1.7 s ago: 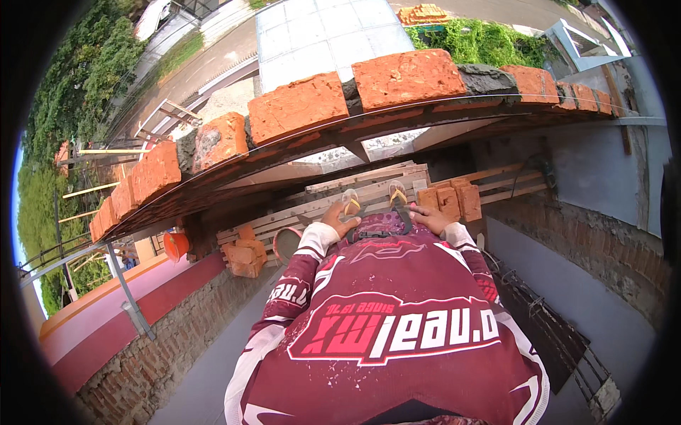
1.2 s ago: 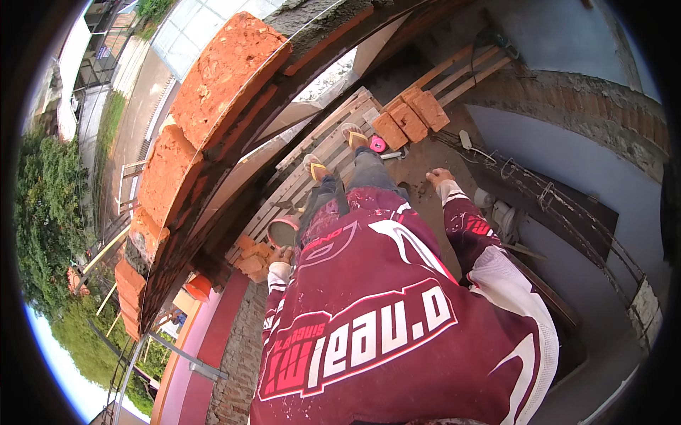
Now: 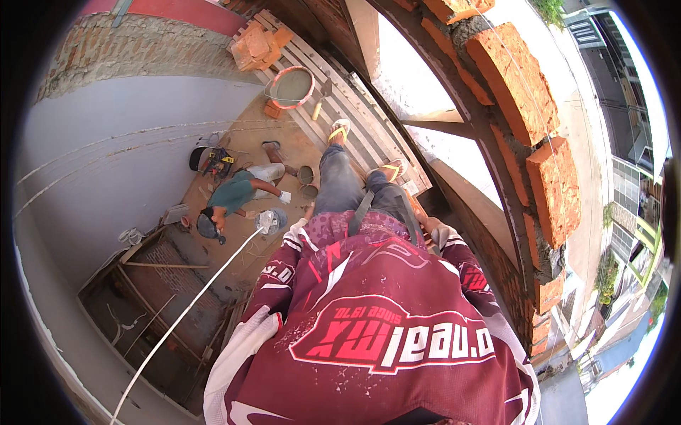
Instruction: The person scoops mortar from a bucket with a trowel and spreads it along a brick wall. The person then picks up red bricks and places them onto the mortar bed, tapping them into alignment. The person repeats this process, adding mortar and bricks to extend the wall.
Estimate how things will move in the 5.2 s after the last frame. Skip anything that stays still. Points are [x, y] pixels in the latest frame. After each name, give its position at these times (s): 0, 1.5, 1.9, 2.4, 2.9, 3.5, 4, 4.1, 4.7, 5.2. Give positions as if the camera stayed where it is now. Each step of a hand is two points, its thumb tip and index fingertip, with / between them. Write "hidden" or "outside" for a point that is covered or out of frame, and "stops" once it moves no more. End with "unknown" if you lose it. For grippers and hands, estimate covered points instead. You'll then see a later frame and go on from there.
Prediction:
orange mortar bucket: [292, 87] [292, 87] [292, 87] [292, 90] [316, 102] [353, 94] [388, 130] [398, 146] [403, 149] [373, 110]
wooden-handled trowel: [322, 98] [326, 92] [367, 115] [414, 172] [403, 198] [382, 271] [413, 257] [407, 263] [355, 274] [343, 274]
left hand: [315, 216]/[312, 220] [329, 173]/[312, 160] [286, 111]/[281, 121] [283, 89]/[293, 96] [318, 94]/[311, 105] [350, 81]/[334, 83] [380, 117]/[369, 115] [387, 132]/[377, 129] [401, 141]/[390, 136] [372, 98]/[365, 95]
right hand: [416, 215]/[419, 229] [319, 114]/[324, 110] [372, 141]/[374, 143] [400, 172]/[406, 175] [384, 200]/[390, 209] [363, 250]/[369, 257] [389, 246]/[384, 253] [382, 251]/[378, 259] [333, 260]/[326, 264] [322, 261]/[316, 266]

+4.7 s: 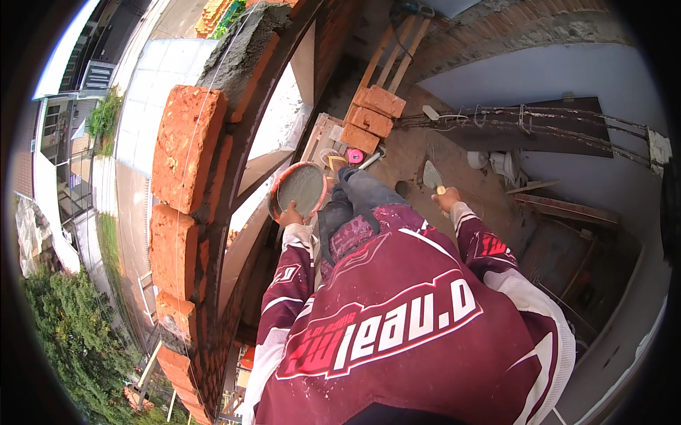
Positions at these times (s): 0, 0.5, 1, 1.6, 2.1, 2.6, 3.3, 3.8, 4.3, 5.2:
orange mortar bucket: [299, 191] [287, 227] [290, 217] [313, 164] [340, 95] [341, 90] [337, 92] [345, 79] [349, 84] [341, 106]
wooden-handled trowel: [433, 178] [436, 191] [459, 160] [418, 38] [345, 71] [369, 88] [354, 88] [365, 90] [372, 94] [362, 28]
left hand: [293, 201]/[296, 209] [279, 237]/[281, 240] [287, 223]/[287, 231] [310, 181]/[311, 188] [338, 92]/[352, 107] [343, 61]/[358, 79] [330, 85]/[350, 96] [330, 61]/[349, 77] [339, 70]/[357, 87] [318, 110]/[337, 117]
right hand: [431, 199]/[439, 200] [436, 210]/[444, 211] [459, 173]/[469, 175] [439, 53]/[442, 47] [369, 61]/[363, 57] [377, 83]/[378, 81] [373, 73]/[366, 73] [375, 82]/[373, 80] [386, 88]/[381, 89] [395, 8]/[388, 11]

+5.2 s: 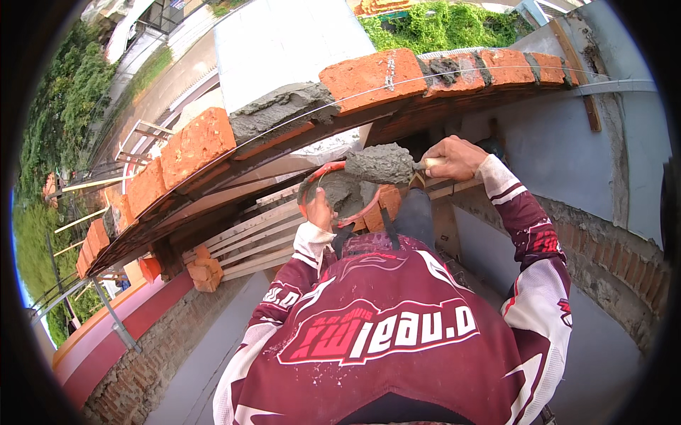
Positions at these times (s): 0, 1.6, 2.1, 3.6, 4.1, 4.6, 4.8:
orange mortar bucket: [339, 194] [323, 198] [324, 195] [286, 243] [283, 232] [288, 220] [289, 217]
wooden-handled trowel: [392, 166] [338, 207] [353, 193] [331, 65] [383, 98] [393, 54] [338, 69]
left hand: [317, 186]/[324, 203] [302, 184]/[312, 205] [301, 187]/[306, 207] [280, 259]/[278, 265] [277, 250]/[272, 252] [281, 240]/[277, 241] [287, 238]/[287, 246]
right hand: [432, 173]/[429, 168] [347, 203]/[352, 202] [386, 199]/[388, 193] [369, 98]/[381, 90] [400, 126]/[410, 115] [425, 91]/[425, 76] [363, 88]/[363, 78]

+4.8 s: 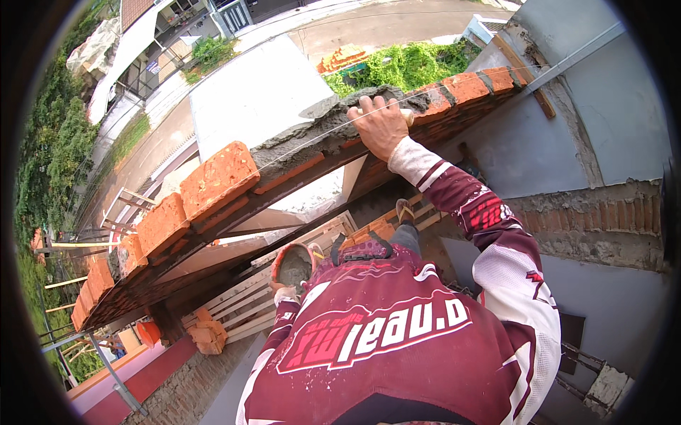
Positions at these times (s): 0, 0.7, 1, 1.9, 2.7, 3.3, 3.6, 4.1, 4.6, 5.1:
orange mortar bucket: [293, 266] [296, 266] [296, 261] [338, 224] [460, 186] [466, 189] [463, 194] stops
wooden-handled trowel: [338, 108] [423, 110] [370, 148] [341, 247] [444, 200] [454, 199] stops
red brick: hidden hidden hidden [370, 246] [370, 246] [370, 246] [370, 246] [370, 243] [395, 215] [476, 171]
left hand: [293, 285]/[294, 293] [292, 285]/[285, 288] [289, 274]/[280, 280] [322, 222]/[331, 239] [338, 240]/[326, 239] [319, 275]/[308, 283] [325, 277]/[315, 280] [291, 290]/[287, 294] [305, 267]/[302, 269] [323, 232]/[316, 239]
right hand: [361, 121]/[360, 113] [437, 140]/[435, 137] [375, 176]/[370, 180] [338, 228]/[342, 233] [462, 189]/[459, 194] [476, 191]/[476, 190] [430, 198]/[438, 197] [379, 245]/[387, 234] [396, 209]/[403, 209] [493, 176]/[478, 167]

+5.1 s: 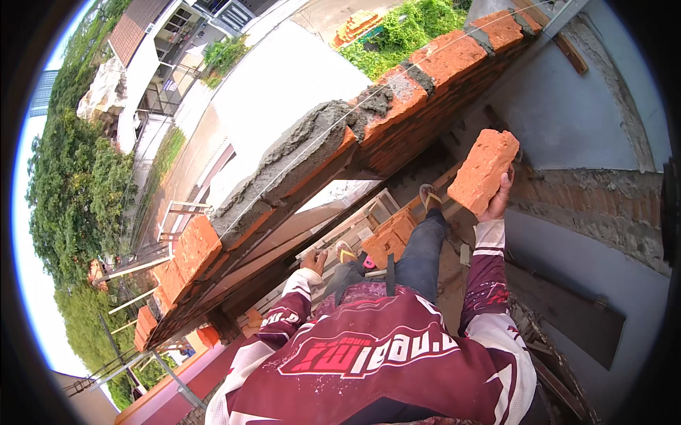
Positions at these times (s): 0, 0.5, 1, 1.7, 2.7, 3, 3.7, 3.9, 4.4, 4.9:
red brick: [483, 170] [321, 129] [254, 174] [245, 182] [252, 178] [251, 178] [241, 191] stops
left hand: [324, 251]/[321, 256] [312, 277]/[317, 286] [334, 301]/[344, 309] [324, 302]/[336, 308] [317, 294]/[327, 301] [318, 298]/[330, 305] [318, 296]/[330, 302] [317, 298]/[330, 307] [303, 281]/[311, 290] [307, 257]/[310, 266]
right hand: [506, 176]/[489, 159] [343, 153]/[311, 91] [273, 189]/[232, 159] [261, 197]/[224, 170] [272, 191]/[229, 170] [265, 198]/[229, 170] [216, 244]/[202, 223] [262, 288]/[247, 280] [413, 233]/[430, 230] [415, 248]/[423, 249]

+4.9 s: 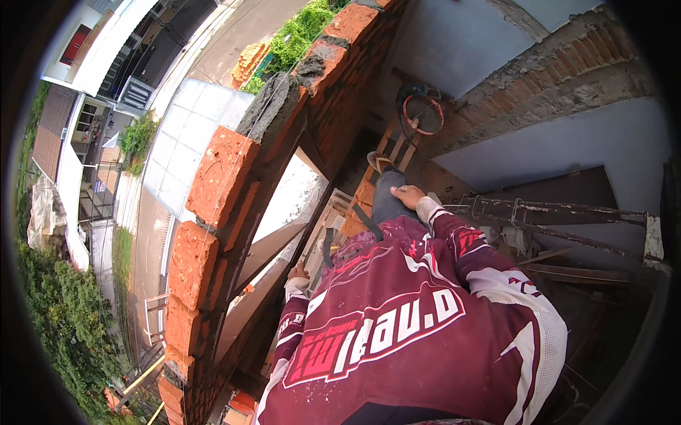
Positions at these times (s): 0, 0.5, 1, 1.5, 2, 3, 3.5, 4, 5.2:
orange mortar bucket: [422, 114] [422, 114] [422, 113] [421, 97] [389, 121] [347, 173] [340, 183] [339, 179] [343, 171]
wooden-handled trowel: [414, 123] [414, 123] [414, 125] [418, 110] [385, 139] [365, 199] [363, 191] [347, 167] [354, 173]
left hand: [298, 258]/[305, 267] [325, 228]/[324, 241] [338, 233]/[337, 242] [383, 171]/[371, 170] [397, 156]/[365, 154] [349, 187]/[336, 191] [329, 199]/[321, 206] [327, 193]/[318, 201] [326, 191]/[317, 197]
right hand: [391, 190]/[397, 192] [424, 167]/[427, 169] [427, 105]/[427, 114] [441, 94]/[436, 97] [438, 103]/[423, 109] [358, 195]/[368, 204] [385, 198]/[381, 186] [362, 174]/[357, 163] [393, 183]/[385, 169]

